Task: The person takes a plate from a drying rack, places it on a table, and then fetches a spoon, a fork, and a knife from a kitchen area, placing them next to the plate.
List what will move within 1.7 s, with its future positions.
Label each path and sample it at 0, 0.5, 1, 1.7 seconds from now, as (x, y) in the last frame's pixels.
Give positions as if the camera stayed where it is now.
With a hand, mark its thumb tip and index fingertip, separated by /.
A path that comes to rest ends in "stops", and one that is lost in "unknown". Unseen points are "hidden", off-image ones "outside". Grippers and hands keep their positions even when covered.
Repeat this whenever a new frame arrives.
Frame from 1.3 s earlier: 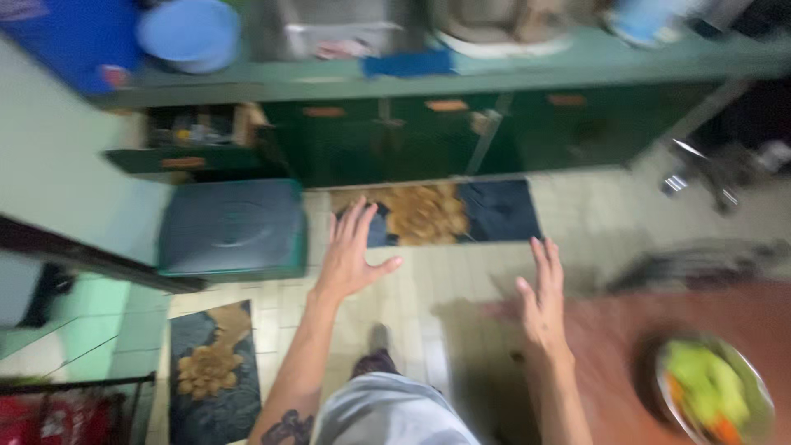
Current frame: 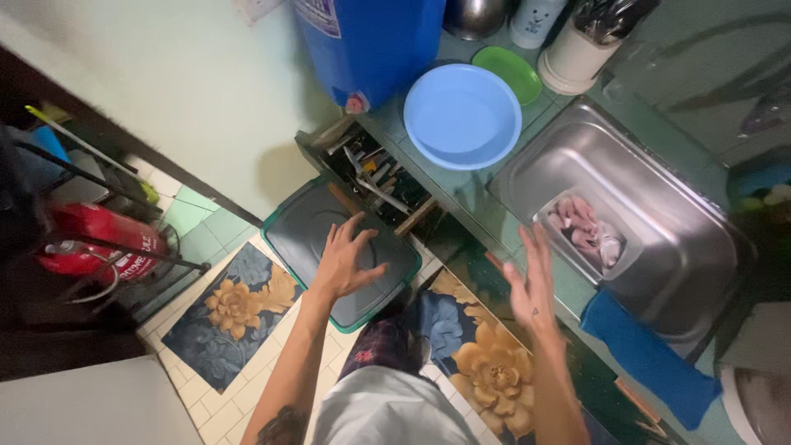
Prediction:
left hand: (384, 269)/(375, 232) (375, 214)/(369, 211) (377, 200)/(375, 206) (353, 191)/(354, 197)
right hand: (507, 262)/(524, 227) (498, 230)/(509, 192) (499, 223)/(509, 190) (487, 222)/(499, 190)

